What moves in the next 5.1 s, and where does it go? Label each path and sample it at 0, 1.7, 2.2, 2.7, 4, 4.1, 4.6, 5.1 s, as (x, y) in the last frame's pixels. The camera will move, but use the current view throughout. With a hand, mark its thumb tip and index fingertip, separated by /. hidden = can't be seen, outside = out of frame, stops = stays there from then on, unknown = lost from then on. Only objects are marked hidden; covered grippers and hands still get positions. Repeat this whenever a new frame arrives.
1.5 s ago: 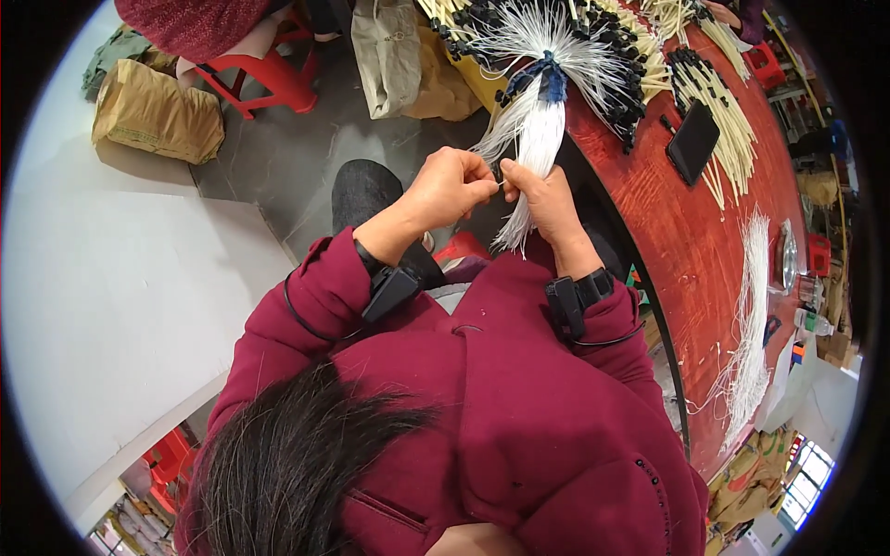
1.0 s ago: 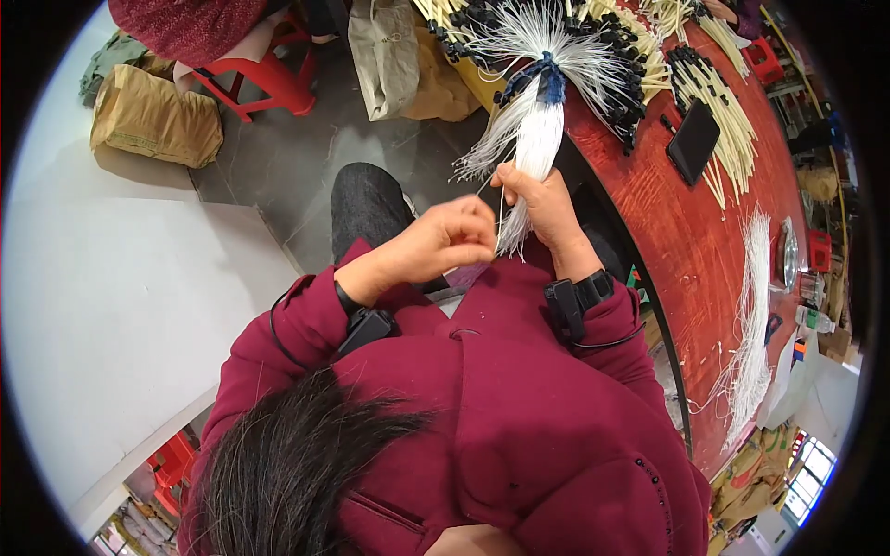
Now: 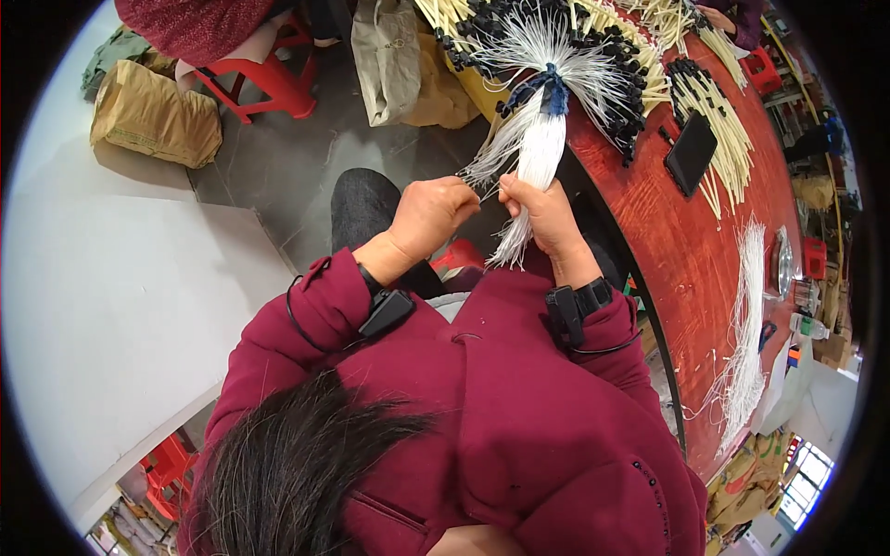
left hand: (470, 204)/(470, 199) (478, 202)/(476, 205) (455, 184)/(456, 184) (452, 173)/(457, 183) (442, 175)/(449, 184) (444, 176)/(449, 185) (435, 189)/(434, 199) (502, 229)/(497, 227)

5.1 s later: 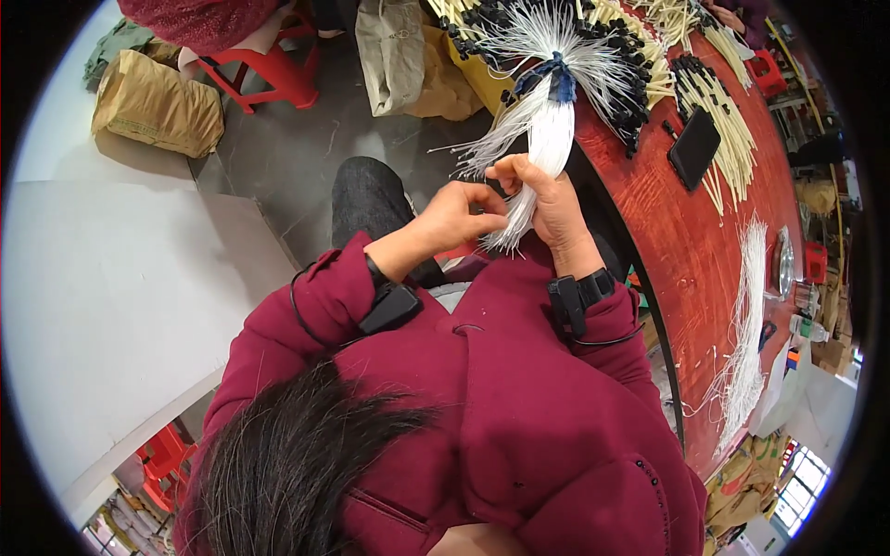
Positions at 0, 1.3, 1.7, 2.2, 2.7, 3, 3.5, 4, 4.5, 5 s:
left hand: (504, 217)/(499, 215) (478, 185)/(479, 175) (481, 178)/(481, 179) (474, 175)/(472, 180) (456, 164)/(458, 172) (468, 174)/(466, 186) (439, 156)/(452, 174) (449, 179)/(444, 190) (439, 167)/(446, 177) (445, 179)/(445, 189)
right hand: (518, 159)/(506, 167) (511, 167)/(509, 180) (510, 165)/(510, 178) (511, 166)/(514, 180) (515, 169)/(515, 178) (513, 170)/(514, 178) (516, 170)/(520, 183) stops

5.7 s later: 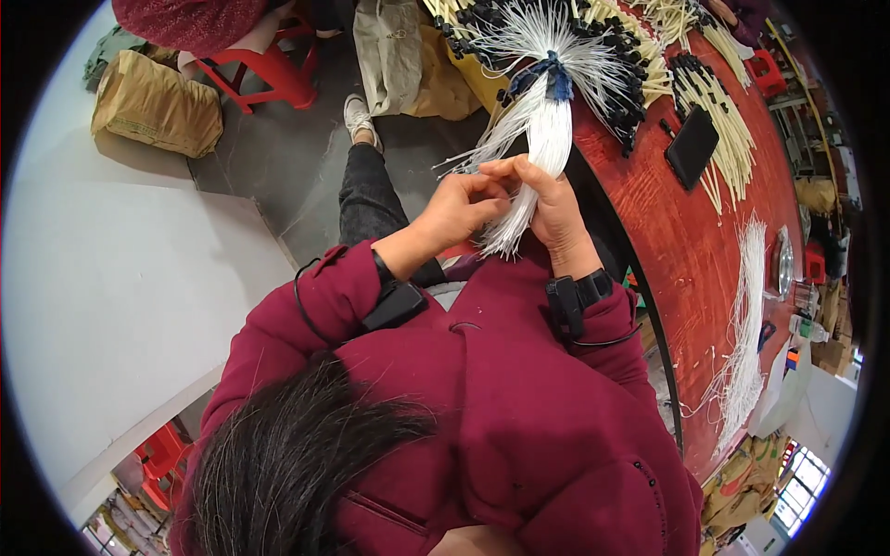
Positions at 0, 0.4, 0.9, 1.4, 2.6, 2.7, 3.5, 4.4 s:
left hand: (505, 208)/(504, 206) (468, 219)/(467, 225) (502, 144)/(509, 147) (480, 197)/(479, 190) (485, 185)/(483, 187) (484, 185)/(483, 187) (461, 171)/(463, 173) (449, 163)/(456, 174)
right hand: (521, 160)/(498, 166) (511, 163)/(501, 171) (509, 162)/(502, 170) (507, 170)/(504, 181) (509, 170)/(508, 183) (510, 170)/(508, 183) stops

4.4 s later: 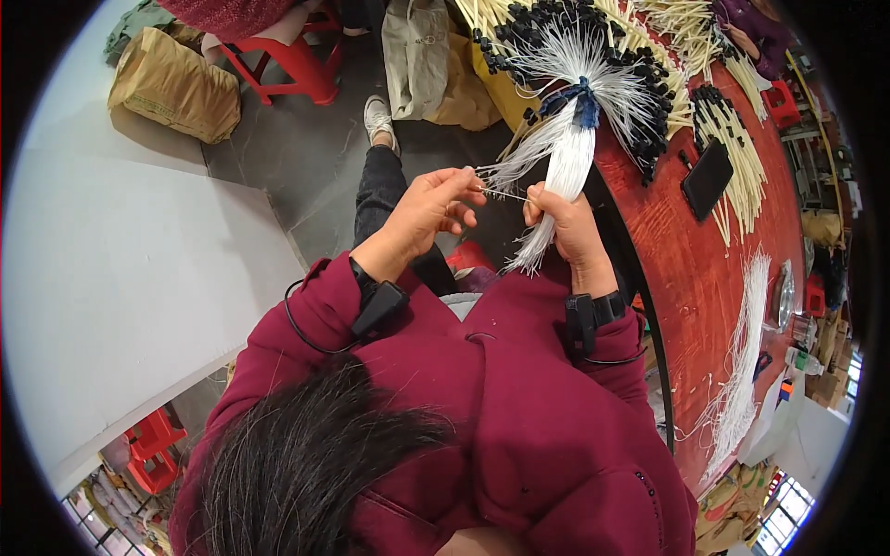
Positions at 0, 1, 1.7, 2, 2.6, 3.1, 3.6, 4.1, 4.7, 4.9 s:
left hand: (473, 176)/(478, 187) (474, 179)/(479, 191) (469, 198)/(473, 216) (462, 181)/(479, 202) (481, 189)/(490, 194) (468, 168)/(470, 180) (434, 165)/(437, 176) (518, 229)/(513, 230) (501, 209)/(507, 210) (529, 165)/(534, 166)
right hand: (534, 190)/(535, 202) (537, 189)/(540, 201) (535, 190)/(539, 202) (538, 189)/(538, 201) (535, 188)/(536, 202) (533, 191)/(537, 204) (544, 180)/(529, 189) (548, 178)/(520, 183) (530, 179)/(522, 187) (530, 177)/(522, 186)

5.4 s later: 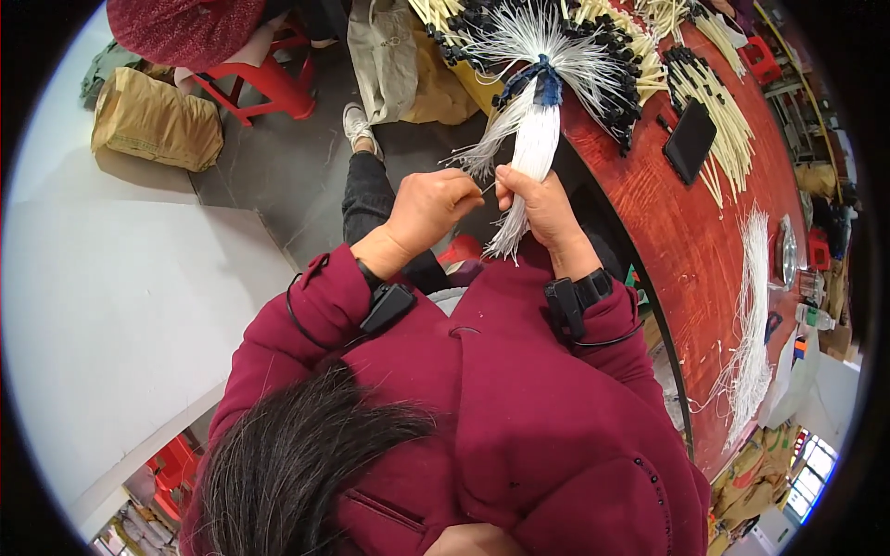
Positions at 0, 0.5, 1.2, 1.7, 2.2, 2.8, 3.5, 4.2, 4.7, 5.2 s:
left hand: (476, 197)/(472, 190) (478, 185)/(476, 187) (451, 170)/(453, 174) (466, 177)/(468, 184) (447, 167)/(466, 176) (447, 174)/(451, 180) (451, 175)/(452, 182) (418, 181)/(422, 189) (501, 215)/(497, 211) (470, 207)/(474, 211)
right hand: (500, 169)/(499, 177) (503, 168)/(501, 181) (503, 171)/(504, 182) (507, 170)/(513, 187) (507, 170)/(513, 188) (506, 170)/(513, 188) (509, 172)/(515, 186) (510, 166)/(508, 179) (516, 164)/(499, 178) (504, 166)/(496, 174)

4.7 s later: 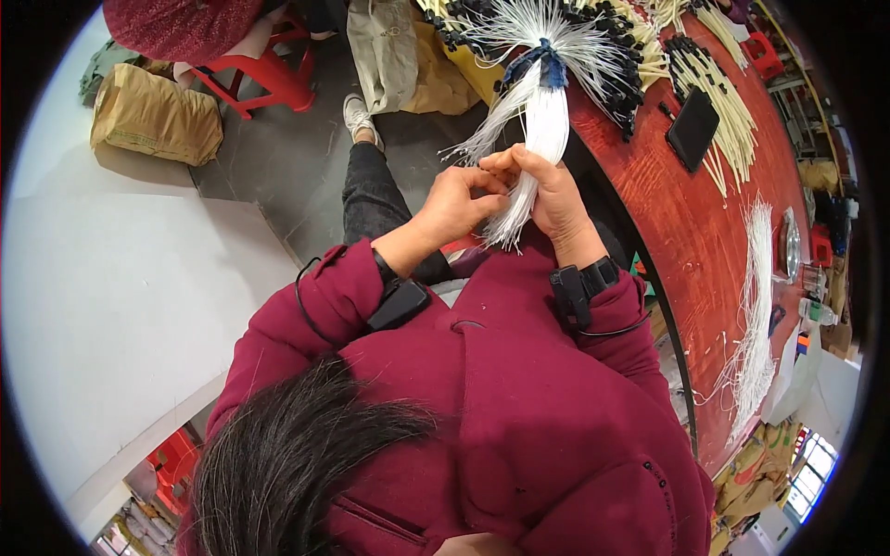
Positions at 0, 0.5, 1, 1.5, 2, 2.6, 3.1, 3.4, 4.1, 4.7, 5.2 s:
left hand: (504, 200)/(500, 197) (473, 190)/(477, 194) (482, 171)/(485, 164) (489, 168)/(485, 169) (483, 162)/(481, 168) (477, 152)/(480, 162) (455, 149)/(466, 165) (459, 159)/(462, 168) (472, 169)/(472, 180) (453, 165)/(457, 181) (457, 170)/(455, 180)

